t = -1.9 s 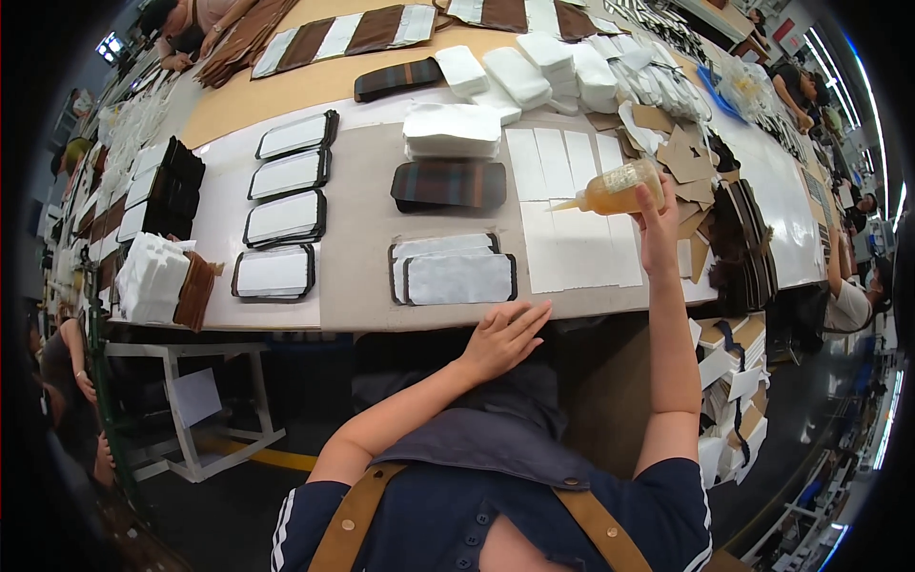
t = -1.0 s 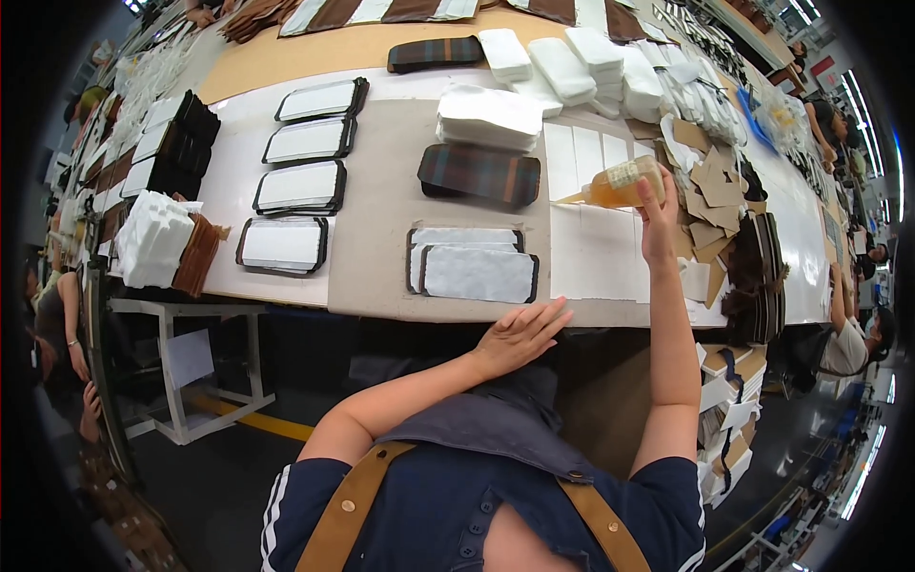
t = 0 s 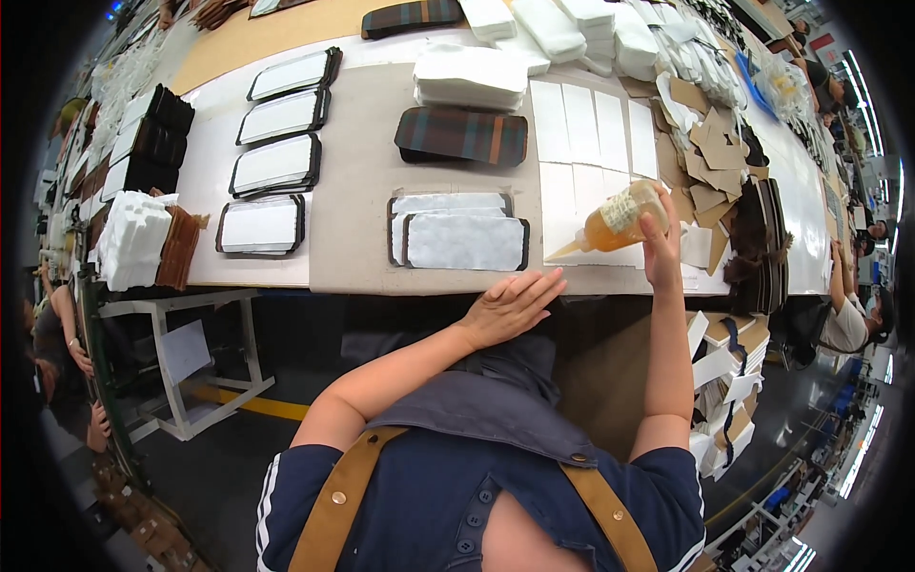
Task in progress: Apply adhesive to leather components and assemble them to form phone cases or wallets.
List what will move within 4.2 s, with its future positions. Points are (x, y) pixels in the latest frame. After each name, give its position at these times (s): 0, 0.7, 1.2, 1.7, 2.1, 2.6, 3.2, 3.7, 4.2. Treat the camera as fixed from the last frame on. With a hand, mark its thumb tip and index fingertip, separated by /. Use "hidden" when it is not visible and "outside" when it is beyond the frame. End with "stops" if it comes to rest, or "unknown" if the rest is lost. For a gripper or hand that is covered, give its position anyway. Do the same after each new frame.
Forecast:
squeeze bottle of amber glue: (620, 220) (645, 157) (644, 179) (657, 208) (646, 156) (649, 190) (676, 175) (670, 167) (674, 226)
right hand: (645, 213)/(641, 183) (674, 149)/(672, 138) (672, 168)/(667, 152) (685, 202)/(676, 183) (675, 150)/(673, 137) (674, 183)/(668, 165) (708, 174)/(703, 161) (696, 161)/(693, 151) (700, 217)/(695, 199)

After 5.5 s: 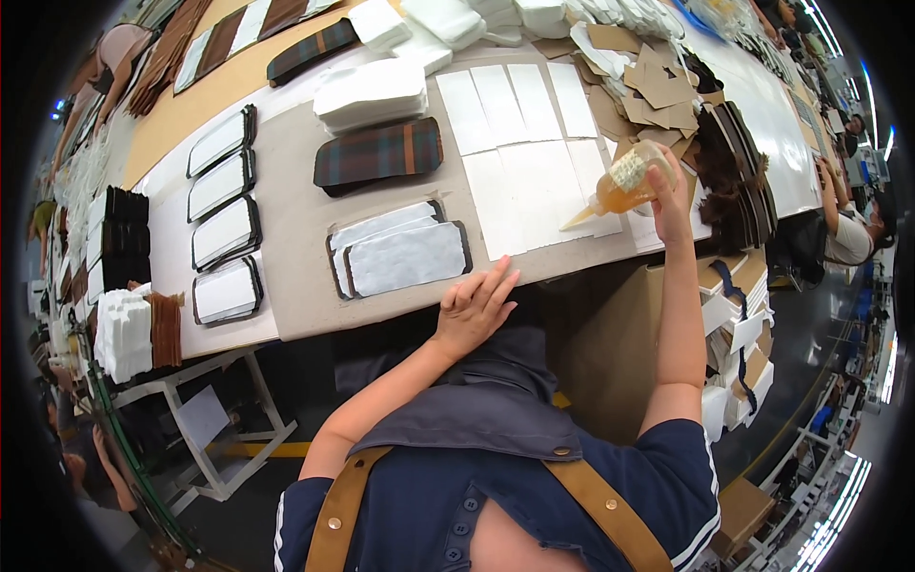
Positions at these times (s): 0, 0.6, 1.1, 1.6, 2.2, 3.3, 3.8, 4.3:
squeeze bottle of amber glue: (628, 180) (637, 120) (641, 144) (664, 167) (642, 127) (662, 123) (667, 148) (697, 221)
right hand: (652, 165)/(642, 147) (663, 108)/(659, 98) (667, 128)/(661, 116) (693, 161)/(682, 145) (667, 115)/(664, 103) (686, 116)/(683, 107) (693, 134)/(685, 124) (727, 216)/(719, 201)

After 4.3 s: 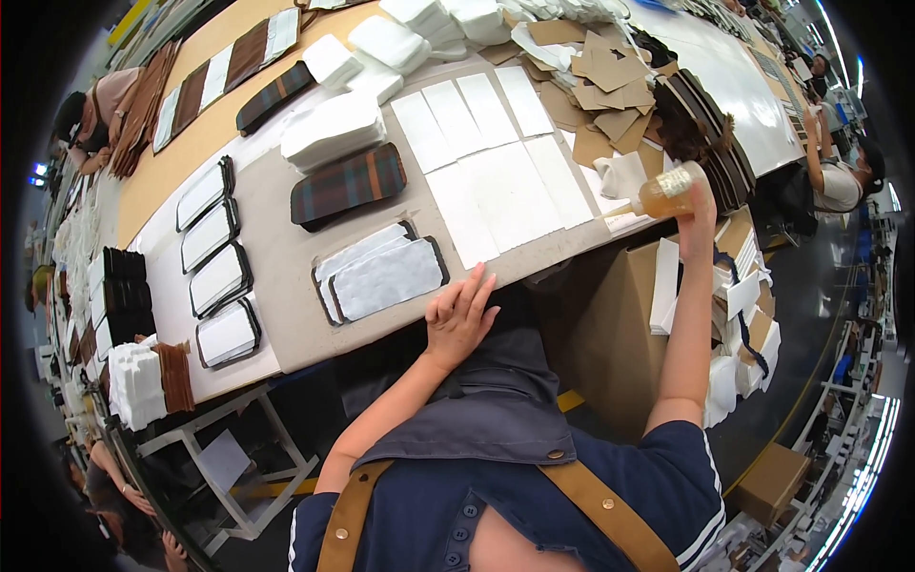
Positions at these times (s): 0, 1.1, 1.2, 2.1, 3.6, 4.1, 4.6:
squeeze bottle of amber glue: (668, 193) (628, 253) (619, 255) (557, 286) (590, 158) (552, 161) (515, 167)
left hand: (490, 306)/(491, 277) (490, 306)/(489, 274) (490, 307)/(489, 274) (490, 317)/(498, 303) (490, 320)/(498, 312) stops
right hand: (696, 181)/(686, 169) (651, 259)/(663, 246) (641, 262)/(655, 247) (573, 300)/(600, 264) (603, 153)/(620, 151) (560, 156)/(588, 149) (522, 165)/(552, 149)

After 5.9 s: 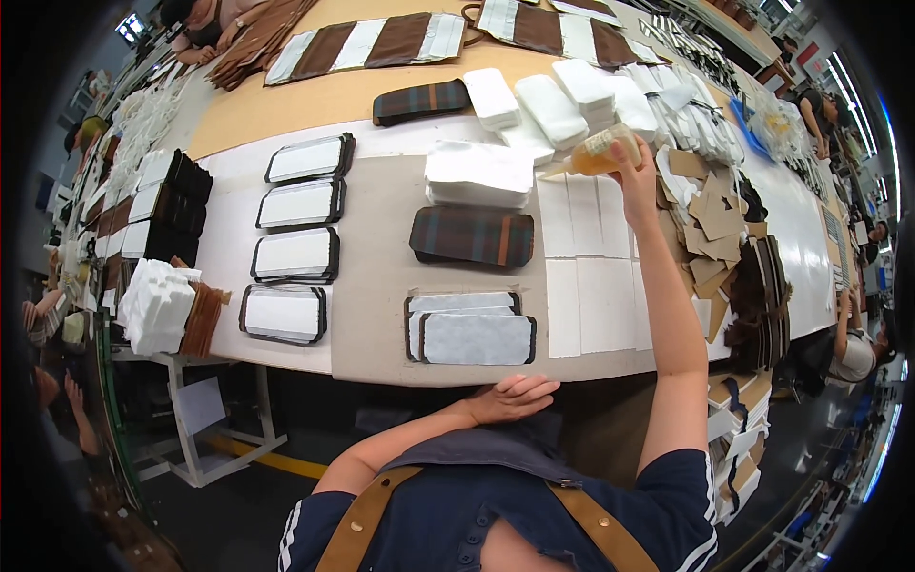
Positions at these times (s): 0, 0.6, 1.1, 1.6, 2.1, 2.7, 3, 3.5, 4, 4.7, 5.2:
squeeze bottle of amber glue: (600, 152) (607, 208) (627, 153) (625, 172) (643, 198) (630, 159) (633, 186) (660, 172) (651, 162) (665, 201) (657, 163)
right hand: (617, 141)/(620, 133) (629, 194)/(623, 179) (645, 142)/(648, 138) (644, 157)/(645, 150) (667, 187)/(658, 177) (649, 147)/(651, 142) (655, 173)/(653, 164) (686, 166)/(678, 160) (673, 151)/(673, 148) (694, 194)/(683, 184) (680, 153)/(680, 152)

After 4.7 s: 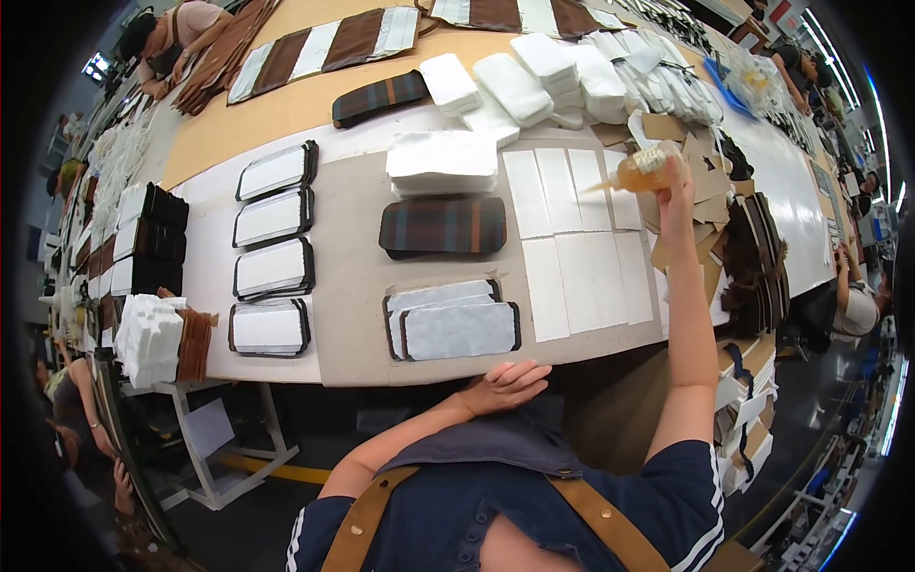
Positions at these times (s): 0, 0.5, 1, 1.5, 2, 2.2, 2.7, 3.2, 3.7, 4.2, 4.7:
squeeze bottle of amber glue: (643, 169) (631, 130) (642, 171) (658, 142) (657, 149) (661, 167) (680, 167) (663, 138) (671, 177) (689, 156) (683, 149)
right hand: (672, 158)/(661, 149) (654, 117)/(655, 116) (666, 158)/(661, 148) (683, 135)/(681, 130) (679, 138)/(678, 134) (684, 156)/(681, 150) (706, 163)/(699, 154) (682, 131)/(685, 127) (694, 164)/(691, 160) (713, 152)/(712, 149) (699, 142)/(706, 137)

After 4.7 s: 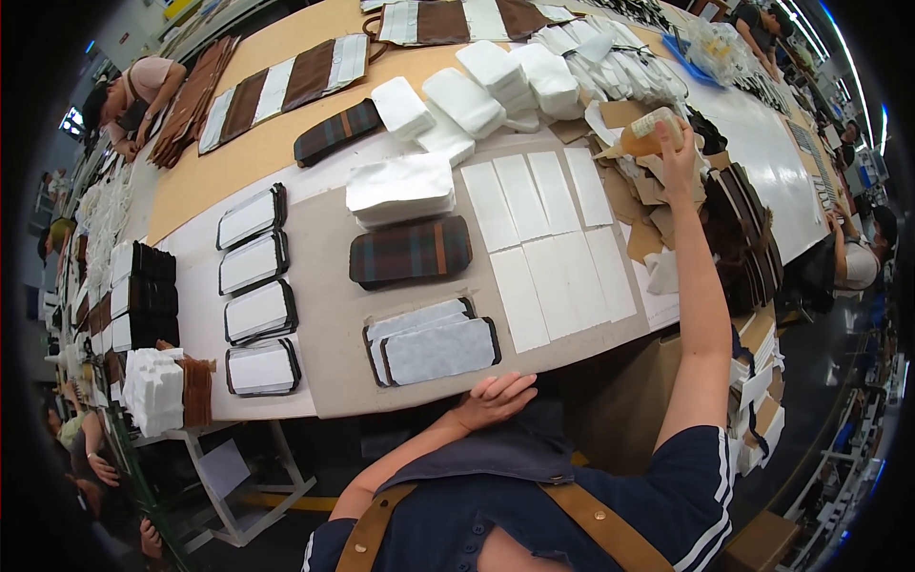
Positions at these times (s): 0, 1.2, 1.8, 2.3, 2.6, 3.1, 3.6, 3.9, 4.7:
squeeze bottle of amber glue: (646, 133) (665, 246) (644, 252) (613, 255) (590, 256) (562, 261) (655, 163) (647, 163) (611, 163)
right hand: (661, 123)/(669, 116) (686, 242)/(697, 244) (657, 251)/(674, 250) (626, 254)/(647, 248) (600, 258)/(629, 247) (575, 264)/(602, 245) (667, 154)/(675, 160) (654, 153)/(671, 163) (621, 154)/(634, 160)

